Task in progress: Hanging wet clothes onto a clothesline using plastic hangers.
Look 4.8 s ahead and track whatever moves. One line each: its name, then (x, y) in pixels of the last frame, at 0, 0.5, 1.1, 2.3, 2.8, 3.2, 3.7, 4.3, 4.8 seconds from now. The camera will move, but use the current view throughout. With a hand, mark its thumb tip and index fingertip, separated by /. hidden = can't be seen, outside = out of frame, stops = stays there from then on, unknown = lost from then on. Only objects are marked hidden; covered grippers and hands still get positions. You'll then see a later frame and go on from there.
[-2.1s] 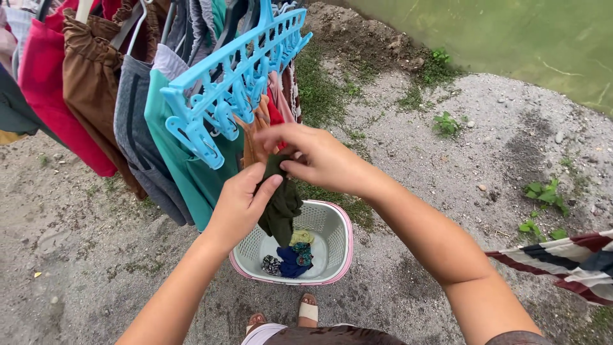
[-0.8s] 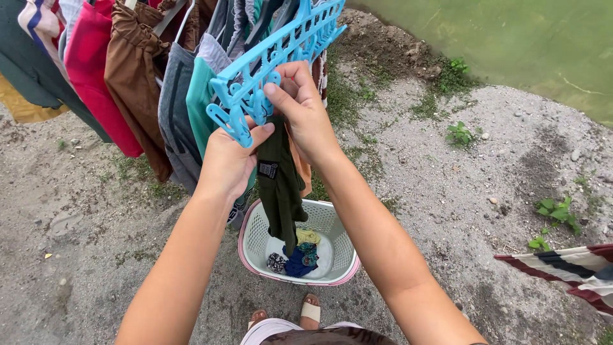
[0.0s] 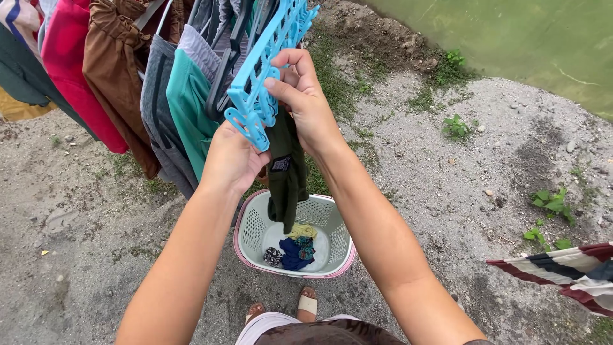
dark green underwear: (286, 172) (302, 169) (293, 180) (273, 165) (247, 143) stops
blue plastic clip hanger: (271, 59) (283, 65) (286, 70) (270, 71) (207, 66) stops
teal patterned shorts: (305, 247) (305, 247) (305, 247) (305, 247) (305, 247) (305, 247) (305, 247) (289, 248) (293, 253)
left hand: (260, 122)/(256, 119) (276, 114)/(270, 100) (273, 107)/(272, 102) (265, 124)/(267, 112) (250, 139)/(245, 119) (253, 204)/(247, 203) (263, 241)/(260, 244) (261, 241)/(260, 243) (266, 246)/(264, 248)
right hand: (267, 82)/(276, 62) (279, 85)/(287, 69) (291, 90)/(300, 83) (282, 112)/(283, 77) (273, 160)/(268, 154) (300, 192)/(297, 188) (302, 253)/(303, 251) (296, 261)/(294, 255) (291, 244)/(291, 241)

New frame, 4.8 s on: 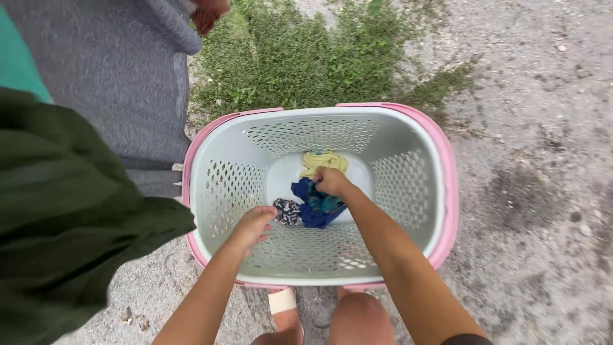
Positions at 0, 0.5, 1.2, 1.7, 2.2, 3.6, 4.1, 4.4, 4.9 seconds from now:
teal patterned shorts: (324, 199) (326, 215) (329, 224) (308, 309) outside (240, 267) outside hidden hidden
left hand: (275, 213)/(275, 211) (310, 223)/(312, 206) (211, 255)/(224, 237) unknown
right hand: (318, 186)/(316, 179) (331, 217)/(313, 202) (520, 193)/(495, 172) (410, 333)/(386, 252) unknown

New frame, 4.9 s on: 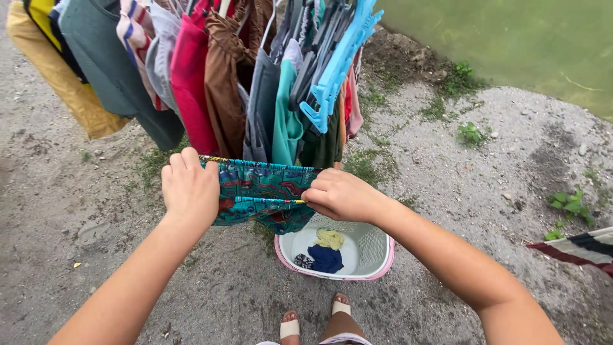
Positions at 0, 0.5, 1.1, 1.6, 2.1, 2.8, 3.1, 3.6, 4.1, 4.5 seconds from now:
blue plastic clip hanger: (343, 59) (343, 59) (343, 59) (343, 59) (362, 81) (381, 84) (363, 78) (337, 69) (338, 72) (344, 75)
teal patterned shorts: (261, 194) (238, 184) (183, 168) (206, 177) (199, 182) (216, 172) (219, 172) (216, 171) (218, 176) (221, 172)
white wire hanger: hidden hidden hidden hidden (354, 68) (356, 64) (346, 61) (336, 44) (333, 50) (330, 49)
left hand: (207, 181)/(205, 176) (170, 158)/(179, 151) (166, 126)/(170, 115) (168, 136)/(180, 135) (175, 144)/(188, 139) (196, 134)/(207, 130) (196, 136)/(208, 131) (194, 139)/(208, 127) (196, 140)/(208, 133) (199, 138)/(211, 134)
right hand: (314, 210)/(308, 200) (303, 188)/(298, 179) (344, 19)/(348, 15) outside outside outside outside outside outside outside

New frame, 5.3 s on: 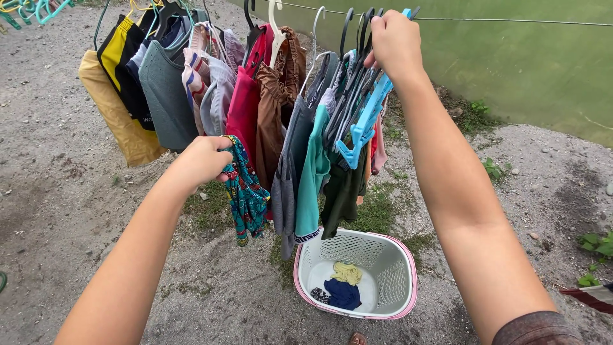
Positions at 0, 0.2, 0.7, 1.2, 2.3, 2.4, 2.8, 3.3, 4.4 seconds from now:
teal patterned shorts: (245, 192) (246, 190) (253, 189) (257, 187) (247, 180) (245, 180) (238, 188) (217, 205) (211, 261)
white wire hanger: (352, 101) (364, 102) (365, 106) (357, 91) (343, 77) (339, 79) (321, 115) (195, 151) (205, 225)
left hand: (230, 158)/(240, 152) (230, 157)/(240, 152) (238, 154)/(248, 150) (244, 153)/(252, 146) (234, 161)/(239, 140) (232, 164)/(234, 138) (222, 174)/(224, 145) (198, 202)/(192, 165) (176, 255)/(180, 255)
right hand: (377, 17)/(379, 35) (381, 20)/(385, 37) (384, 16)/(388, 31) (351, 12)/outside (317, 42)/(340, 13) (311, 49)/(335, 19) (321, 30)/(333, 21) (246, 87)/(262, 100) (195, 197)/(215, 185)

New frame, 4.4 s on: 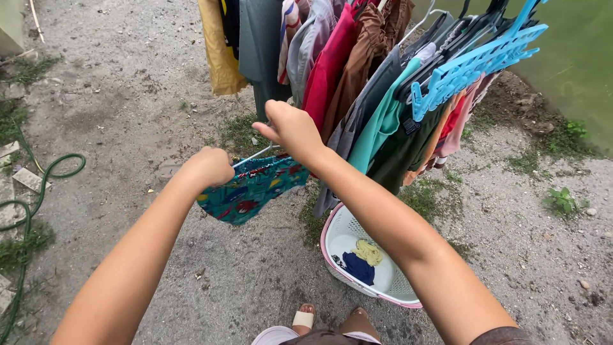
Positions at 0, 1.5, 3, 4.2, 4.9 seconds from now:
teal patterned shorts: (251, 190) (199, 142) outside outside hidden
white wire hanger: (257, 154) (166, 78) outside outside hidden
left hand: (224, 173)/(227, 176) (175, 103)/(182, 105) outside outside (340, 171)/(335, 178)
right hand: (257, 125)/(277, 119) (219, 128)/(221, 118) outside (233, 20)/(231, 17) (372, 186)/(364, 184)

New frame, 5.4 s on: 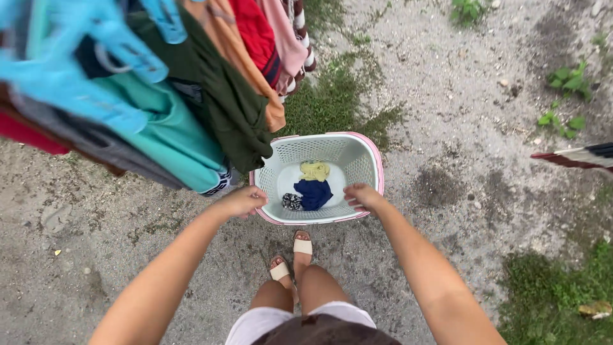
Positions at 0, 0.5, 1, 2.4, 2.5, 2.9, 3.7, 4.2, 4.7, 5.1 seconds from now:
black floral underwear: (291, 201) (291, 201) (289, 202) (340, 158) (346, 160) (317, 171) (331, 167) (323, 176) (311, 175) (313, 184)
left hand: (267, 202)/(265, 200) (260, 180)/(260, 180) (277, 177)/(275, 175) (309, 166)/(313, 161) (320, 164)/(321, 159) (327, 161)/(330, 148) (263, 177)/(258, 175) (326, 143)/(326, 133) (284, 155)/(271, 133) (256, 151)/(246, 147)
right hand: (343, 188)/(343, 190) (310, 202)/(309, 201) (292, 209)/(289, 208) (372, 118)/(385, 133) (363, 141)/(368, 150) (324, 190)/(326, 187) (391, 118)/(377, 129) (333, 209)/(339, 167) (327, 168)/(332, 129) (367, 150)/(368, 135)

